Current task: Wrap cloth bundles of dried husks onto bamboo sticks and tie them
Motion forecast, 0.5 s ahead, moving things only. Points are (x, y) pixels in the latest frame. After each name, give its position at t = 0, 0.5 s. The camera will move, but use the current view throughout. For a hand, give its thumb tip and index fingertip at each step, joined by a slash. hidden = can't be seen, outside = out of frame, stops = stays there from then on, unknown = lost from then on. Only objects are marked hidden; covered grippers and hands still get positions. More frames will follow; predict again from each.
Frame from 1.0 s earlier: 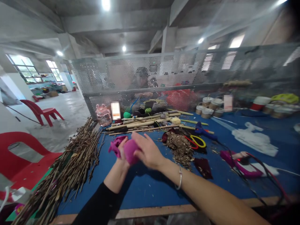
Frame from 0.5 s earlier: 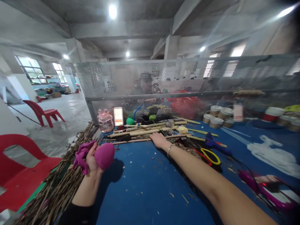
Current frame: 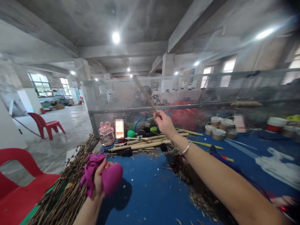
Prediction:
magenta cloth bundle: (111, 187) (133, 212)
thin bamboo stick: (148, 98) (189, 142)
right hand: (155, 116)/(154, 118) (207, 119)/(206, 130)

